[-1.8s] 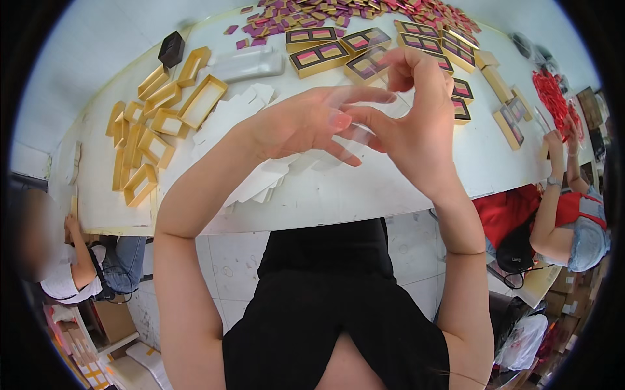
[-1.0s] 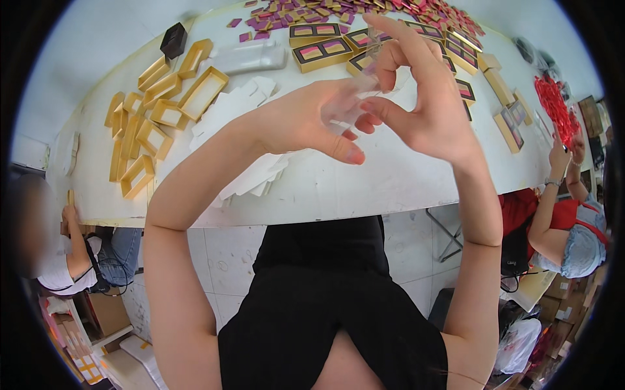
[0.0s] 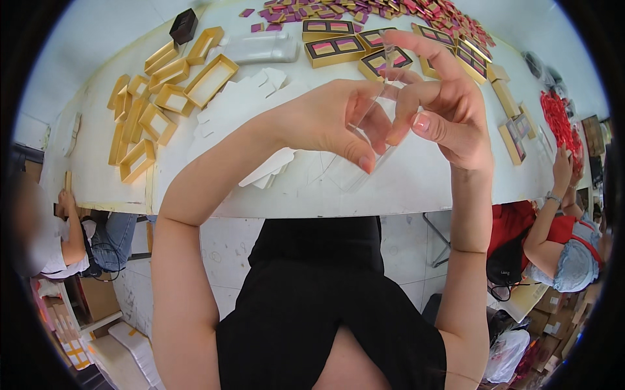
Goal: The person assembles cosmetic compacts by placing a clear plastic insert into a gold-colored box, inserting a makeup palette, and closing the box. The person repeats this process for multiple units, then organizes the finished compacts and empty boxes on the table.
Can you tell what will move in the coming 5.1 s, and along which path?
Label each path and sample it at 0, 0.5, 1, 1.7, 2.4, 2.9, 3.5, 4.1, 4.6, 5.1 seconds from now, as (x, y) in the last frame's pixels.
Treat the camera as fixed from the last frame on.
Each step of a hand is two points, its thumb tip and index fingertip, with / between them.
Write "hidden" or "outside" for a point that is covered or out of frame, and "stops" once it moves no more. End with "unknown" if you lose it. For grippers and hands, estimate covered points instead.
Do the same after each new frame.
clear plastic sleeve: (369, 122) (379, 128) (400, 154) (357, 151) (364, 171) (373, 167) (422, 153) (360, 131) (367, 145) (360, 172)
gold box with makeup palette: (453, 114) (453, 114) (453, 114) (453, 114) (453, 114) (453, 114) (453, 114) (448, 127) (435, 137) (403, 140)
left hand: (376, 176)/(407, 111) (373, 140)/(402, 97) (364, 178)/(360, 114) (348, 179)/(371, 126) (354, 167)/(360, 124) (361, 166)/(373, 119) (353, 158)/(337, 82) (354, 164)/(356, 122) (363, 181)/(341, 111) (362, 190)/(365, 134)
right hand: (415, 128)/(392, 43) (378, 139)/(398, 59) (404, 182)/(435, 135) (386, 151)/(378, 115) (374, 160)/(375, 116) (397, 150)/(392, 142) (421, 127)/(402, 122) (447, 144)/(463, 120) (450, 143)/(442, 123) (379, 130)/(414, 78)

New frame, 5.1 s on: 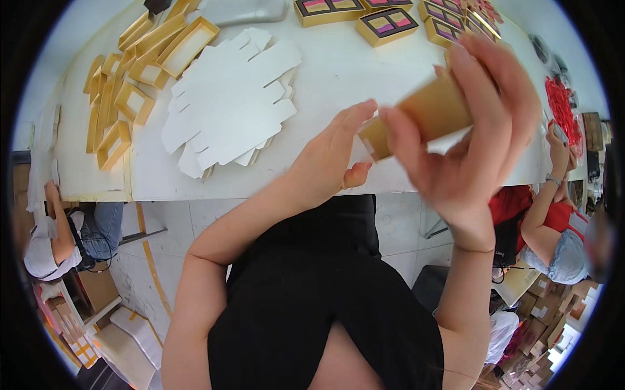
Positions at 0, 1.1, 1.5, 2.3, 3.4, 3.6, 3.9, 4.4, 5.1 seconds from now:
clear plastic sleeve: (363, 148) (375, 128) (368, 127) (363, 119) (512, 113) (518, 115) stops
gold box with makeup palette: (420, 115) (378, 126) (370, 125) (362, 117) (512, 113) (518, 115) stops
clear plastic sleeve: hidden hidden hidden hidden outside outside (371, 74) (393, 65) (390, 50)
left hand: (362, 165)/(368, 103) (350, 139)/(372, 135) (363, 151)/(348, 108) (356, 138)/(352, 105) outside outside (355, 50)/(365, 10) (359, 108)/(425, 43) (362, 83)/(402, 44)
right hand: (391, 100)/(445, 40) (409, 150)/(406, 110) (393, 140)/(385, 117) (388, 137)/(385, 120) (493, 115)/(495, 101) (475, 77)/(480, 55) (425, 65)/(408, 38) (401, 61)/(400, 40) (413, 43)/(410, 29)

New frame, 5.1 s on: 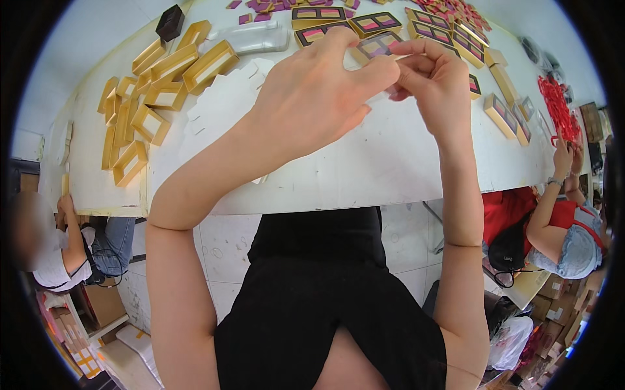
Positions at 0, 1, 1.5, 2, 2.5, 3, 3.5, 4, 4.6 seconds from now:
clear plastic sleeve: (376, 73) (386, 144) (359, 149) (353, 152) (369, 171) (355, 95) (361, 139) (358, 146) (363, 154)
gold box with makeup palette: (472, 86) (472, 86) (472, 86) (472, 86) (472, 86) (472, 86) (457, 82) (419, 121) (393, 122)
left hand: (354, 105)/(383, 67) (362, 195)/(368, 144) (368, 174)/(365, 110) (366, 157)/(341, 83) (351, 141)/(347, 84) (372, 157)/(342, 95) (362, 179)/(352, 134) (363, 180)/(348, 132) (357, 171)/(367, 129)
right hand: (396, 64)/(393, 51) (521, 130)/(482, 72) (379, 140)/(377, 114) (382, 140)/(369, 106) (398, 112)/(379, 102) (398, 112)/(397, 101) (463, 98)/(470, 71) (467, 131)/(438, 92) (407, 128)/(352, 55)

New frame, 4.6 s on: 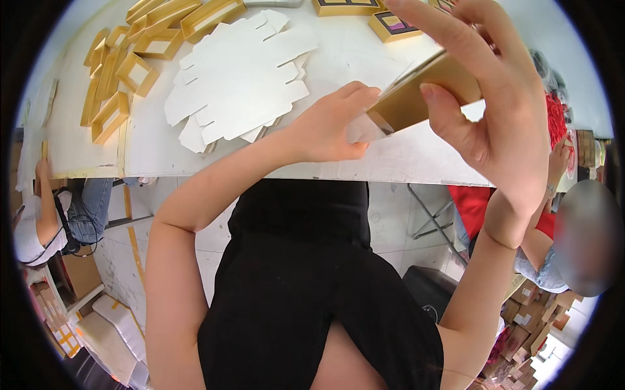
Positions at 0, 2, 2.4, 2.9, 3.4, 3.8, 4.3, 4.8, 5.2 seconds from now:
clear plastic sleeve: (369, 125) (366, 95) (357, 96) (361, 101) (489, 128) (506, 109) stops
gold box with makeup palette: (425, 93) (366, 91) (357, 92) (362, 98) (489, 128) (506, 109) stops
clear plastic sleeve: hidden hidden hidden hidden outside outside (406, 69) (390, 88) (394, 64)
left hand: (361, 142)/(378, 99) (362, 114)/(359, 80) (359, 107)/(364, 103) (316, 24)/outside outside outside (360, 94)/(401, 47) (363, 106)/(405, 56) (385, 143)/(415, 93)
right hand: (445, 101)/(406, 10) (388, 103)/(387, 93) (394, 130)/(371, 98) (382, 114)/(373, 94) (456, 126)/(466, 103) (497, 75)/(495, 59) (462, 81)/(444, 58) (413, 142)/(418, 99) (395, 102)/(438, 64)

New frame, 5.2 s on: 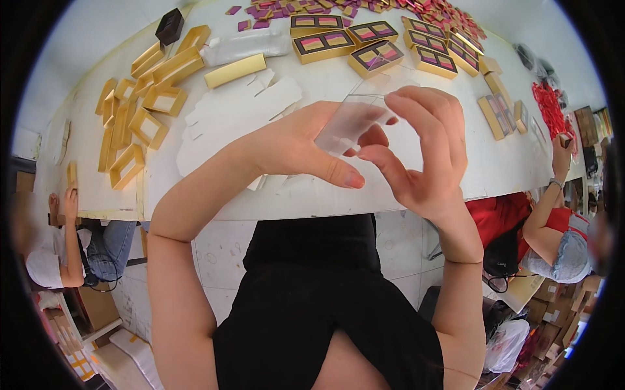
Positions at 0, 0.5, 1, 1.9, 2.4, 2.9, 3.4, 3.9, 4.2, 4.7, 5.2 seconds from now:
clear plastic sleeve: (359, 112) (370, 104) (371, 122) (384, 140) (371, 156) (345, 157) (346, 154) (353, 141) (340, 128) (342, 133) (336, 141)
gold box with makeup palette: (376, 58) (376, 58) (376, 58) (376, 58) (376, 58) (376, 58) (376, 58) (376, 58) (376, 58) (383, 75) (394, 109)
left hand: (358, 184)/(387, 130) (365, 171)/(374, 116) (355, 131)/(393, 124) (372, 139)/(362, 106) (372, 176)/(358, 114) (350, 178)/(353, 123) (360, 160)/(341, 104) (353, 138)/(333, 100) (358, 168)/(306, 76) (349, 175)/(336, 110) (347, 174)/(328, 112)
right hand: (365, 145)/(392, 106) (384, 142)/(399, 114) (390, 153)/(405, 67) (377, 155)/(423, 102) (390, 168)/(431, 105) (369, 141)/(362, 108) (369, 144)/(354, 102) (373, 125)/(362, 107) (341, 126)/(331, 119) (394, 89)/(392, 49) (423, 102)/(406, 80)

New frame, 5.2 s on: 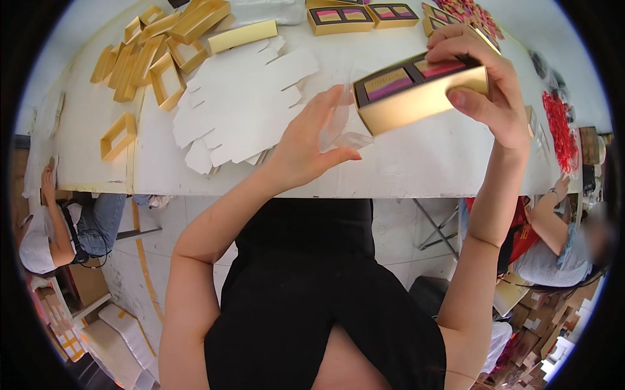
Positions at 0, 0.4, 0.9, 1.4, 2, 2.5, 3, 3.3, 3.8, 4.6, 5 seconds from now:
clear plastic sleeve: (347, 119) (346, 123) (347, 125) (354, 113) (335, 114) (329, 113) (348, 111) (352, 113) (474, 114) (500, 122) (500, 122)
gold box with makeup palette: (420, 93) (373, 110) (367, 104) (351, 114) (333, 111) (328, 110) (350, 108) (358, 110) (474, 114) (500, 122) (500, 122)
empty gold box tray: (243, 36) (243, 36) (243, 36) (243, 36) (243, 36) (243, 36) (243, 36) (243, 36) (243, 36) (325, 56) (196, 82)
left hand: (356, 156)/(342, 88) (357, 155)/(350, 87) (334, 147)/(353, 104) (338, 136)/(341, 120) (338, 137)/(324, 95) (340, 136)/(328, 97) (329, 135)/(335, 119) (323, 135)/(327, 127) (242, 42)/(244, 7) (307, 52)/(310, 38) (262, 15)/(256, 8)
right hand: (453, 90)/(435, 65) (372, 135)/(331, 58) (377, 200)/(393, 129) (387, 162)/(397, 117) (352, 138)/(352, 112) (359, 131)/(344, 113) (365, 138)/(363, 123) (356, 157)/(354, 132) (457, 130)/(455, 116) (422, 132)/(430, 109) (425, 138)/(425, 129)

